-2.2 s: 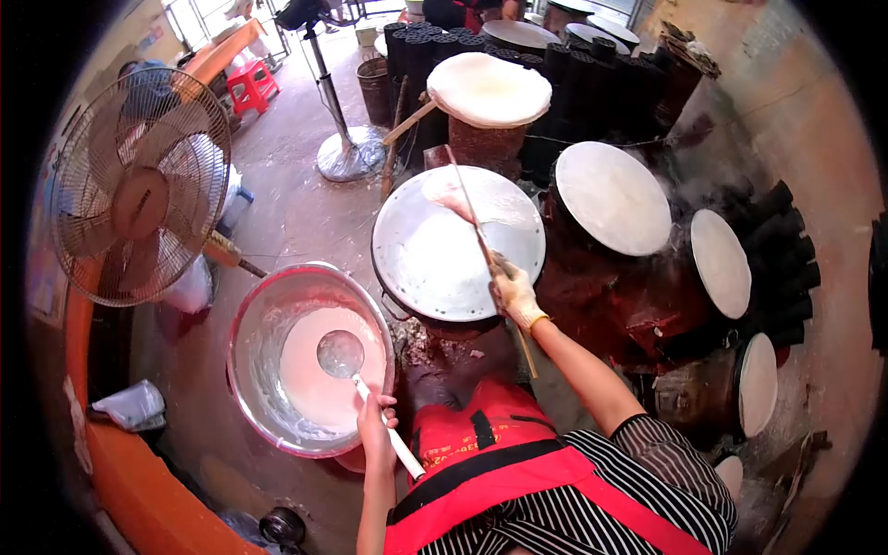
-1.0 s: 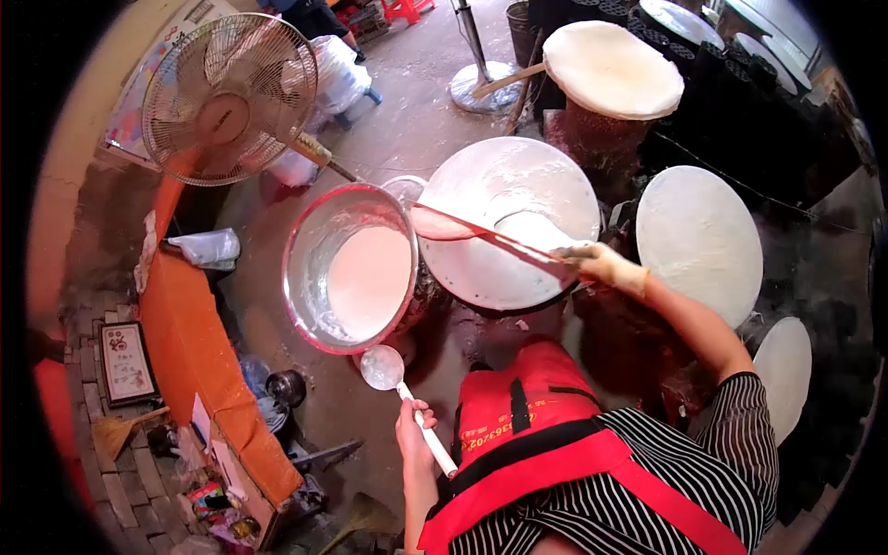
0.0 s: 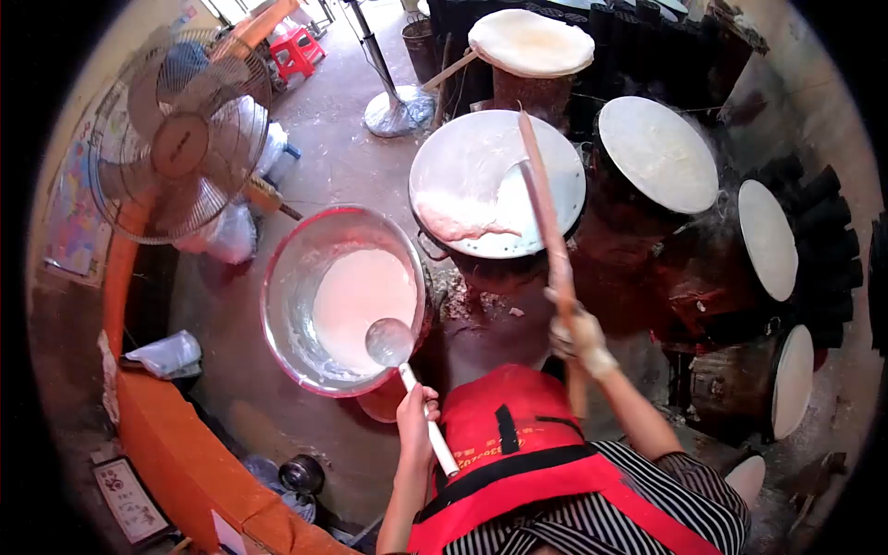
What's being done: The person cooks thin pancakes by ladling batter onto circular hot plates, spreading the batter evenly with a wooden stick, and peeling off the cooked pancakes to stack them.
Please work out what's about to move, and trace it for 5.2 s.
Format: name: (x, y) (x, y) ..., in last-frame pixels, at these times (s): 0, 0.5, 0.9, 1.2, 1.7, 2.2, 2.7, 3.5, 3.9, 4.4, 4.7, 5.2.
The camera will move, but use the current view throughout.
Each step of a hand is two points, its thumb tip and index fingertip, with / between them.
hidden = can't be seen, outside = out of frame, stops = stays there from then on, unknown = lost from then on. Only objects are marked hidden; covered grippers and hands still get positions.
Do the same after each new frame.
metal ladle with white handle: (408, 377) (367, 431) (383, 418) (406, 397) (466, 354) (505, 338) (485, 318) (471, 294) (494, 242) (431, 310) (449, 316) (723, 331)
long flat wooden spreading stick: (556, 257) (454, 277) (475, 294) (531, 270) (575, 236) (587, 200) (540, 233) (565, 245) (529, 261) (539, 273) (542, 315) (772, 351)
left hand: (417, 386)/(430, 395) (380, 439)/(394, 448) (397, 426)/(412, 435) (421, 407)/(435, 416) (483, 360)/(498, 371) (523, 343)/(539, 346) (492, 330)/(509, 337) (483, 301)/(482, 312) (515, 242)/(512, 241) (444, 316)/(440, 322) (464, 346)/(458, 339) (718, 340)/(719, 347)
right hand: (563, 310)/(553, 293) (453, 290)/(457, 275) (479, 282)/(478, 283) (544, 287)/(537, 287) (592, 252)/(582, 253) (595, 211)/(586, 200) (553, 246)/(552, 236) (596, 284)/(590, 271) (551, 298)/(542, 278) (554, 304)/(558, 283) (562, 358)/(568, 333) (772, 370)/(752, 366)

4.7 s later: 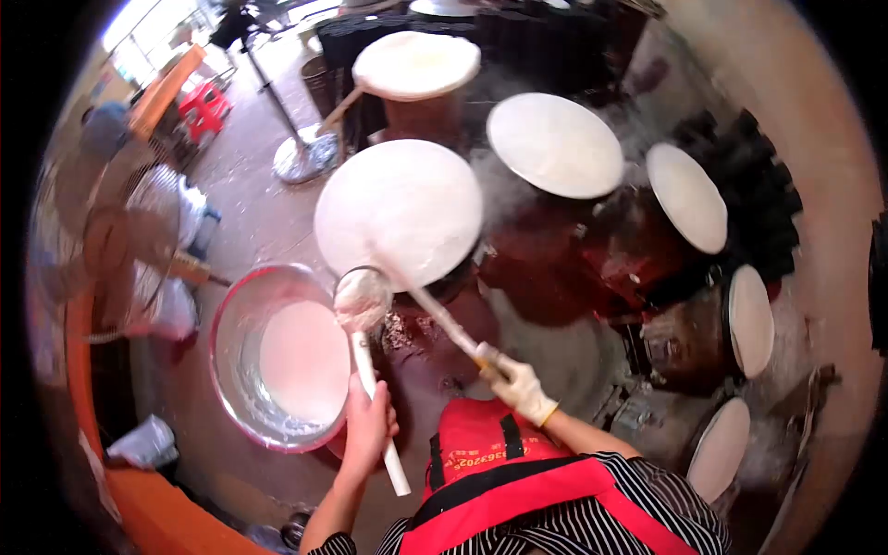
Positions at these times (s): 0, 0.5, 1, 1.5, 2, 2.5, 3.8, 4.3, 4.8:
metal ladle with white handle: (365, 361) (647, 306) (746, 276) (762, 269) (791, 320) (791, 339) (787, 328) (787, 267) (747, 246)
long flat wooden spreading stick: (458, 336) (712, 306) (754, 270) (830, 355) outside outside (754, 372) (762, 350) (764, 356)
thin round pancake: (751, 321) (751, 321) (751, 321) (785, 349) (772, 541) outside outside stops
left hand: (385, 385)/(379, 379) (643, 316)/(647, 322) (745, 279)/(744, 286) (761, 271)/(760, 276) (793, 317)/(789, 316) (793, 342)/(788, 344) (782, 327)/(783, 324) (786, 270)/(782, 276) (746, 257)/(742, 255)
right hand: (488, 371)/(488, 347) (716, 325)/(694, 326) (749, 284)/(764, 285) (823, 359)/(821, 361) outside outside (743, 370)/(753, 375) (759, 345)/(757, 350) (760, 352)/(762, 351)

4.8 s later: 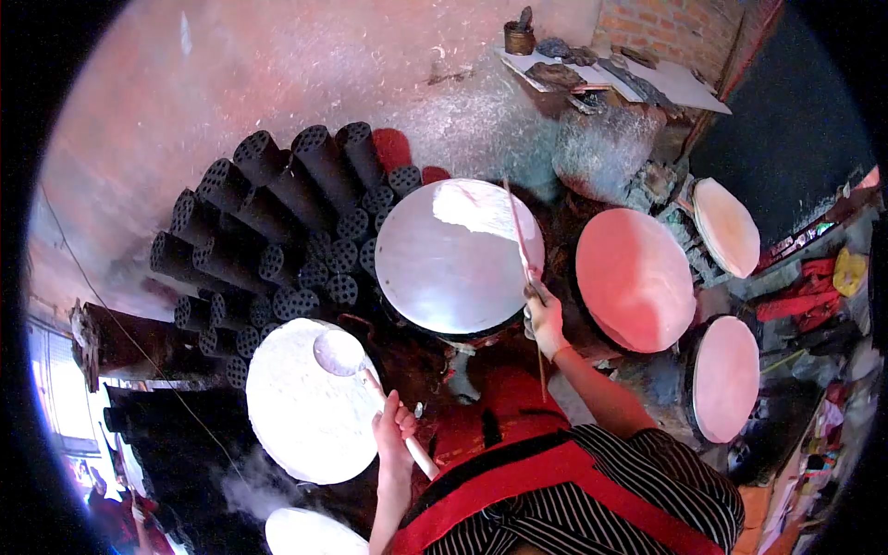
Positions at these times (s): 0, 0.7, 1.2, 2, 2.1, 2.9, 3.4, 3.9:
metal ladle with white handle: (375, 388) (409, 414) (432, 426) (479, 432) (472, 439) (410, 462) (396, 512) (434, 481)
long flat wooden spreading stick: (529, 277) (516, 252) (521, 227) (494, 228) (499, 245) (533, 340) (440, 363) (473, 373)
left hand: (393, 394)/(394, 406) (438, 417)/(438, 422) (460, 421)/(461, 425) (503, 422)/(508, 426) (499, 433)/(502, 434) (436, 473)/(430, 464) (423, 524)/(414, 511) (460, 496)/(461, 487)
right hand: (524, 293)/(519, 280) (514, 271)/(507, 265) (527, 236)/(520, 233) (524, 237)/(508, 231) (527, 250)/(518, 252) (541, 384)/(535, 375) (442, 378)/(439, 369) (486, 392)/(477, 375)

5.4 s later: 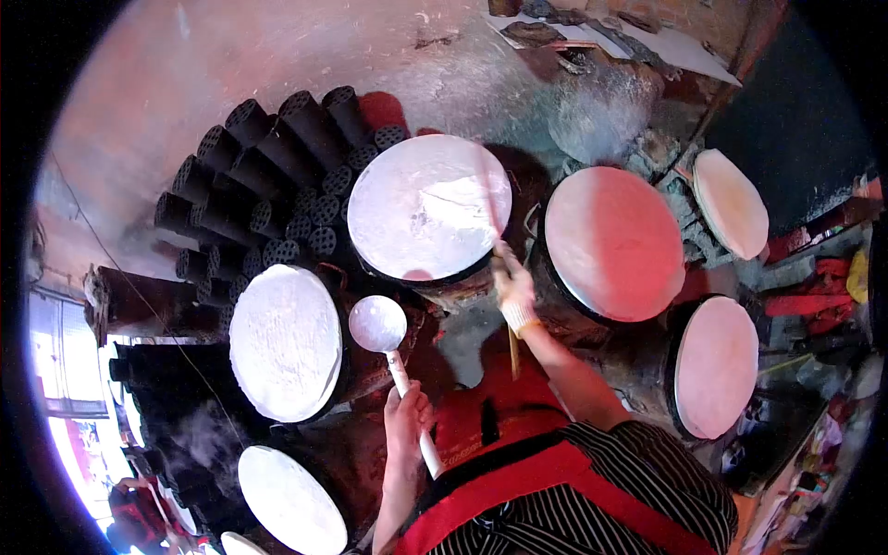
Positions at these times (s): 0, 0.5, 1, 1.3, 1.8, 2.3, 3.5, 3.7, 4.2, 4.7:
metal ladle with white handle: (398, 372) (398, 383) (384, 312) (408, 282) (383, 293) (337, 201) (299, 327) (304, 328) (274, 358) (312, 312)
long flat wooden spreading stick: (499, 250) (482, 259) (483, 297) (471, 301) (476, 309) (470, 264) (339, 262) (270, 354) (280, 383) (315, 337)
left hand: (415, 384)/(415, 384) (414, 396)/(414, 397) (398, 320)/(394, 326) (422, 286)/(421, 290) (386, 291)/(390, 294) (347, 200)/(345, 206) (294, 328)/(309, 328) (300, 339)/(313, 337) (276, 370)/(287, 362) (306, 324)/(321, 317)
right hand: (496, 260)/(497, 243) (488, 280)/(487, 262) (514, 334)/(508, 317) (481, 329)/(481, 313) (504, 333)/(493, 315) (492, 296)/(491, 275) (381, 298)/(388, 279) (312, 339)/(316, 329) (356, 252)/(358, 252) (469, 258)/(476, 225)

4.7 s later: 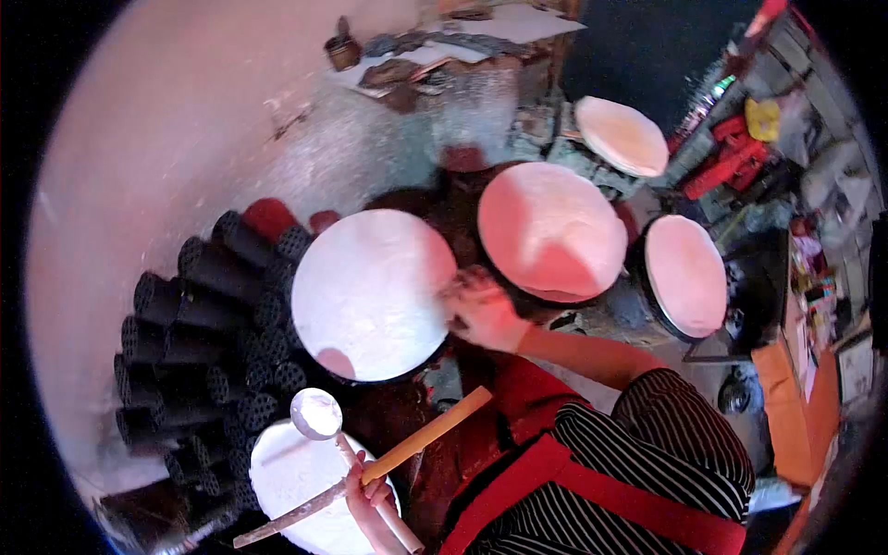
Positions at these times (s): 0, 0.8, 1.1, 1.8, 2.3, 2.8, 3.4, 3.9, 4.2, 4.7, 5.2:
metal ladle with white handle: (348, 455) (575, 342) (609, 348) (662, 485) (691, 528) (673, 549) (651, 546) (736, 550) hidden outside (680, 537)
long flat wooden spreading stick: (368, 475) (592, 363) (621, 357) (669, 476) (674, 547) outside (654, 554) outside outside outside (680, 363)
thin round pancake: (551, 232) (617, 94) (621, 128) (619, 139) stops
left hand: (352, 469)/(360, 454) (574, 358)/(576, 343) (611, 357)/(608, 344) (667, 487)/(663, 477) (690, 527)/(688, 524) (673, 549)/(672, 548) (652, 542)/(654, 541) (736, 546)/(736, 548) unknown
right hand: (453, 326)/(442, 294) (690, 106)/(683, 106) (658, 155)/(655, 152) (595, 246)/(599, 260) (679, 535)/(672, 538) outside (658, 550)/outside (678, 551)/outside outside (675, 525)/(679, 548) (702, 364)/(695, 353)

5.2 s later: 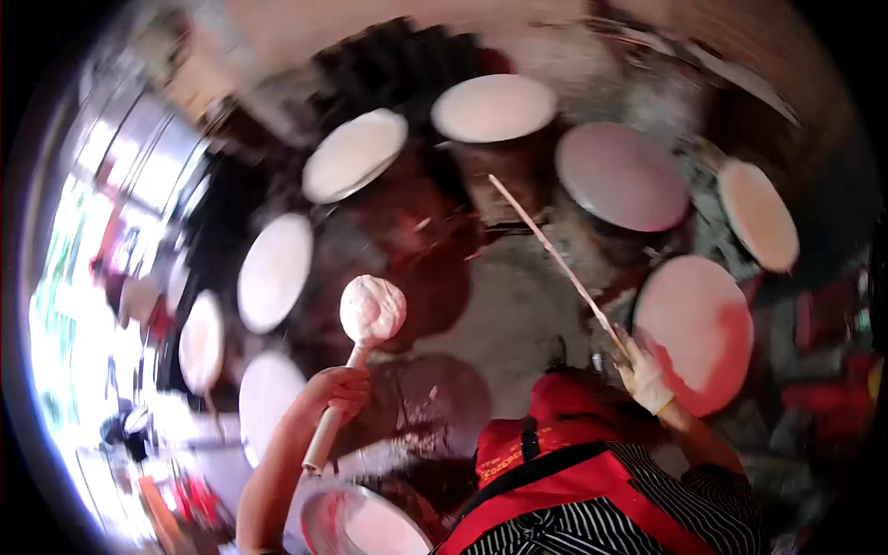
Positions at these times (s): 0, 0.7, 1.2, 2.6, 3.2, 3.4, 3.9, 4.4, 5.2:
metal ladle with white handle: (355, 364) (659, 151) (644, 122) (507, 144) (563, 152) (553, 157) (511, 192) (521, 207) (434, 209)
long flat wooden spreading stick: (597, 311) (685, 219) (653, 210) (631, 213) (662, 205) (634, 186) (652, 178) (637, 187) (563, 188)
left hand: (361, 369)/(349, 376) (658, 160)/(653, 150) (648, 128)/(643, 128) (513, 162)/(509, 161) (563, 160)/(559, 161) (552, 165)/(551, 169) (511, 199)/(514, 202) (515, 213)/(522, 214) (430, 218)/(435, 221)
right hand: (617, 360)/(620, 330) (685, 236)/(685, 227) (639, 216)/(656, 214) (626, 212)/(631, 212) (650, 210)/(653, 210) (629, 196)/(630, 192) (650, 189)/(646, 187) (651, 210)/(644, 207) (551, 198)/(559, 192)

